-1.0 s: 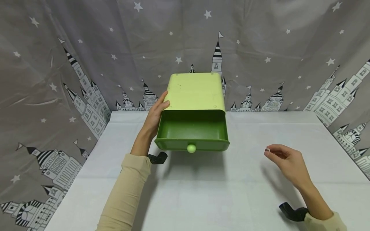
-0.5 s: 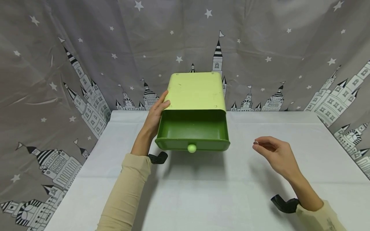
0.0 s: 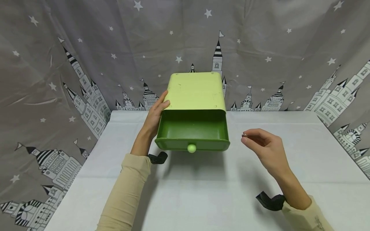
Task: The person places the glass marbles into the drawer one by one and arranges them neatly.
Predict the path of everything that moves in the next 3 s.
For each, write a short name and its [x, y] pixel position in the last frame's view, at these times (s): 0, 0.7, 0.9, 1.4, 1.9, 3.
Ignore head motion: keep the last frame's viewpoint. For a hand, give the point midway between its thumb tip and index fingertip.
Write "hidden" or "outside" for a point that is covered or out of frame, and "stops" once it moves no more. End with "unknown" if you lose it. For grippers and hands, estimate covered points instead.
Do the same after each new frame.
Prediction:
small glass marble: [244, 135] [217, 124] [212, 124] hidden hidden hidden
green plastic drawer with round knob: [193, 135] [193, 135] [193, 135] [193, 135] [192, 135] [195, 114]
right hand: [235, 137] [209, 126] [205, 126] [203, 125] [208, 125] [209, 105]

